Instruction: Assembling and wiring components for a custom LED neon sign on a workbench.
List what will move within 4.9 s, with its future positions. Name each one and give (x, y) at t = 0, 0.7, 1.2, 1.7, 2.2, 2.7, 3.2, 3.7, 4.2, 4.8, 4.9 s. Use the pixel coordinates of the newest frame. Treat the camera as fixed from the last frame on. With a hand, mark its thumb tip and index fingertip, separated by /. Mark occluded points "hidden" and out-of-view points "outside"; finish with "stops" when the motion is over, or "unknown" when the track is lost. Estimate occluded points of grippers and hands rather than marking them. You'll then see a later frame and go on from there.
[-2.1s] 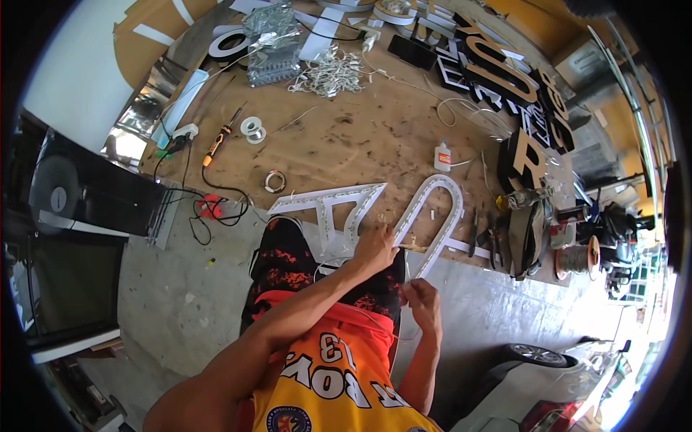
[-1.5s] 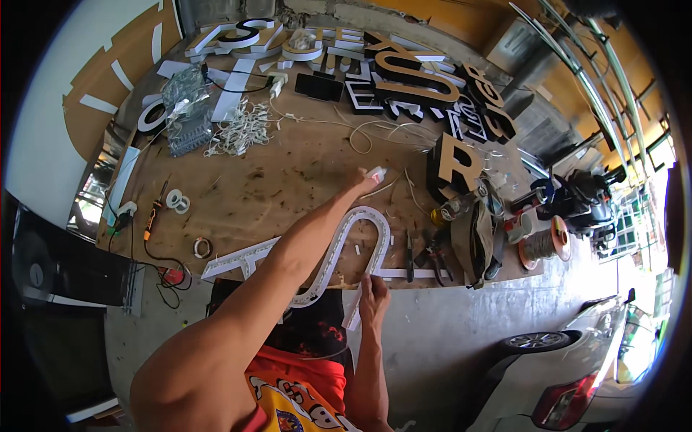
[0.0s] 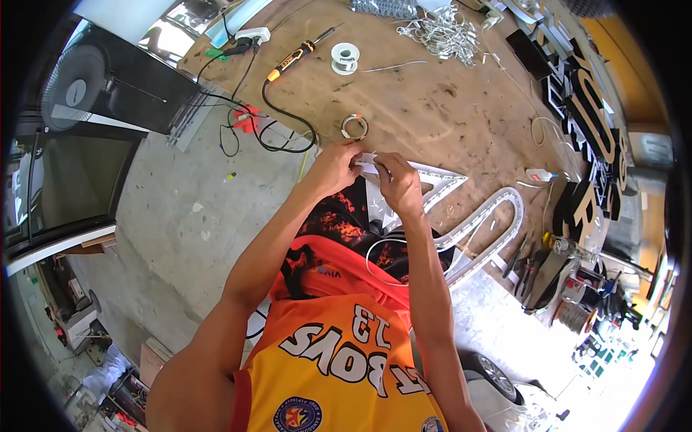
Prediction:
white letter-shaped sign with LED strip: (426, 205) (433, 226) (442, 221) (439, 222) stops
left hand: (359, 166)/(366, 153) (384, 179)/(388, 169) (387, 177)/(388, 171) (384, 182)/(387, 177) (385, 171)/(384, 162) stops
right hand: (381, 164)/(380, 156) (394, 174)/(398, 181) (399, 184)/(401, 175) (394, 182)/(397, 179) (395, 177)/(400, 178) (398, 179)/(402, 177) (398, 177)/(402, 178) (399, 186)/(402, 176) (399, 183)/(398, 177) (397, 176)/(402, 180) (396, 174)/(402, 180)

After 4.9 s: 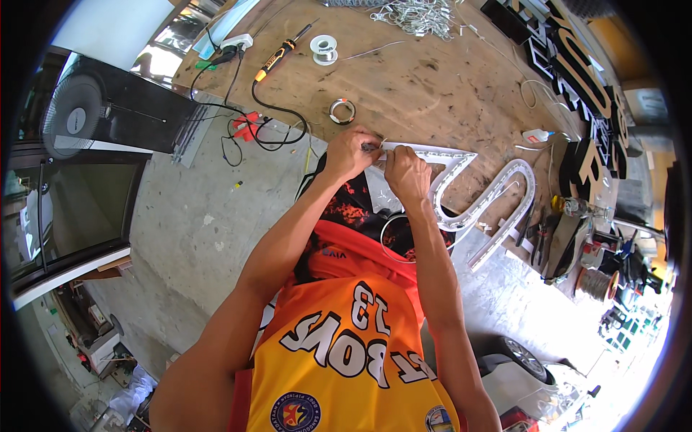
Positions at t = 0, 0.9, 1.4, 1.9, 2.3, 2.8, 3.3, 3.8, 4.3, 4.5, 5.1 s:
white letter-shaped sign with LED strip: (437, 195) (438, 196) (433, 185) (423, 185) (431, 195) (432, 210) (432, 208) (432, 204) (434, 197) (435, 198) (449, 180)
small glue bottle with blue nozzle: (536, 136) (536, 136) (536, 136) (536, 136) (532, 130) (439, 182) (435, 176) (436, 173) (455, 125) (449, 119) (448, 120)
left hand: (381, 152)/(377, 145) (383, 153)/(379, 146) (374, 151)/(368, 142) (362, 155)/(356, 146) (376, 155)/(368, 146) (381, 154)/(374, 145) stops
right hand: (391, 152)/(398, 158) (492, 179)/(492, 176) (553, 228)/(557, 230) (512, 153)/(529, 152) (526, 136)/(530, 134) (431, 186)/(434, 171) (427, 177)/(428, 164) (428, 179)/(430, 165) (450, 133)/(462, 125) (444, 126)/(455, 121) (399, 167)/(391, 158)

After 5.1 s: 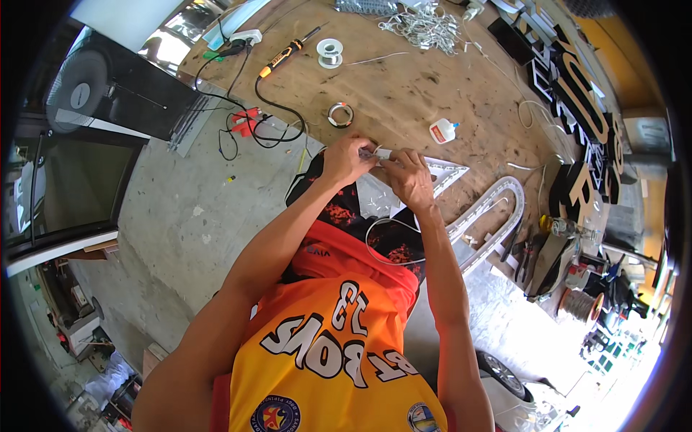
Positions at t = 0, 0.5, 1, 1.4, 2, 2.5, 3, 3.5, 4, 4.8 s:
white letter-shaped sign with LED strip: (439, 190) (440, 186) (435, 190) (428, 201) (423, 204) (425, 203) (428, 201) (420, 210) stops
right hand: (391, 173)/(384, 164) (385, 168)/(385, 159) (385, 168)/(384, 164) (389, 167)/(392, 163) (388, 164)/(392, 166) (389, 163)/(392, 164) (394, 169)/(395, 160) (384, 148)/(385, 140) (385, 141)/(390, 147) (393, 152)/(395, 150)

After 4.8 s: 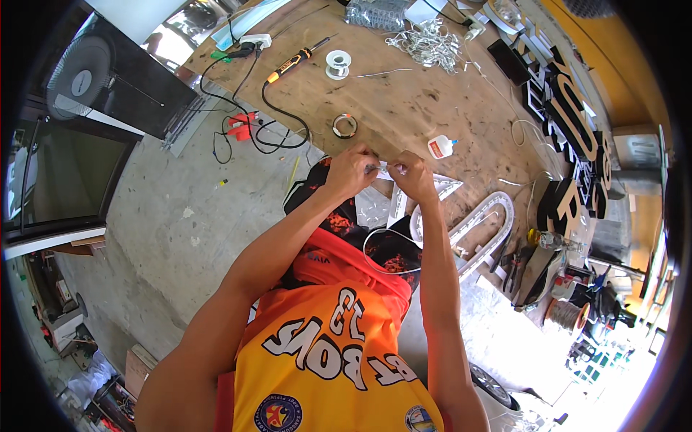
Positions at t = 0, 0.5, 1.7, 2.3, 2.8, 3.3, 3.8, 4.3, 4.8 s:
white letter-shaped sign with LED strip: (416, 220) (433, 201) (418, 216) (418, 216) (418, 215) (418, 217) (437, 200) stops
small glue bottle with blue nozzle: (440, 147) (440, 147) (432, 162) (425, 168) (429, 167) (445, 150) stops
right hand: (392, 165)/(393, 163) (384, 162)/(393, 161) (431, 163)/(433, 152) (422, 172)/(423, 160) (428, 171)/(427, 160) (438, 154)/(450, 146) (390, 171)/(395, 168) (389, 166)/(394, 162) (389, 164)/(394, 163)

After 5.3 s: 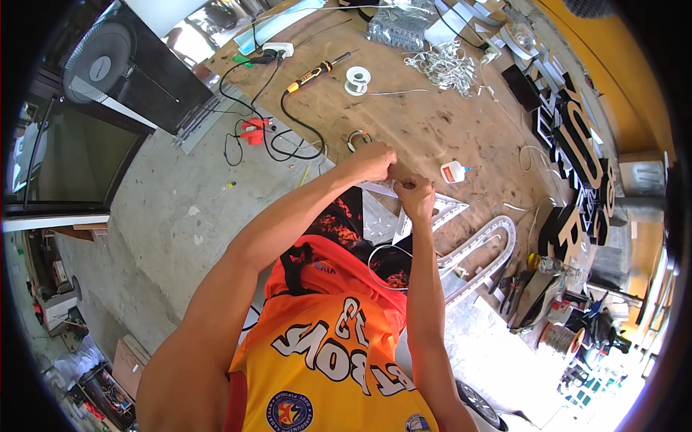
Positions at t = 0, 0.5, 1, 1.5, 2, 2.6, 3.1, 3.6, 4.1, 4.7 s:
left hand: (385, 174)/(387, 168) (386, 180)/(390, 181) (381, 180)/(384, 182) (377, 179)/(382, 180) (379, 181)/(381, 181) (378, 181)/(382, 182) (381, 179)/(384, 177) (382, 181)/(385, 171) (385, 171)/(389, 155) (383, 180)/(380, 161)

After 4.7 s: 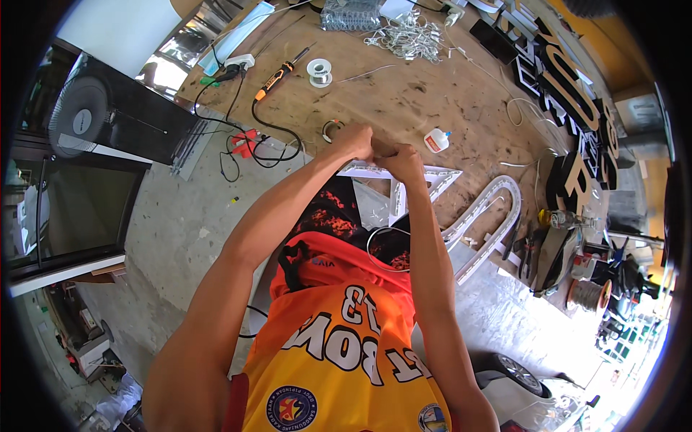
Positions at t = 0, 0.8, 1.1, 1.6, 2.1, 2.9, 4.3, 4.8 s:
white letter-shaped sign with LED strip: (435, 194) (418, 217) (420, 211) (421, 211) (420, 212) (417, 226) (421, 211) (419, 211)
small glue bottle with blue nozzle: (437, 140) (437, 140) (437, 140) (438, 141) (434, 170) (413, 172) (460, 208) (468, 226)
left hand: (369, 165)/(363, 146) (368, 167)/(377, 165) stops
right hand: (375, 159)/(389, 155) (420, 166)/(421, 161) (433, 176)/(434, 171) (437, 151)/(453, 142) (436, 181)/(439, 168) (416, 187)/(410, 171) (455, 216)/(466, 204) (463, 228)/(471, 219)

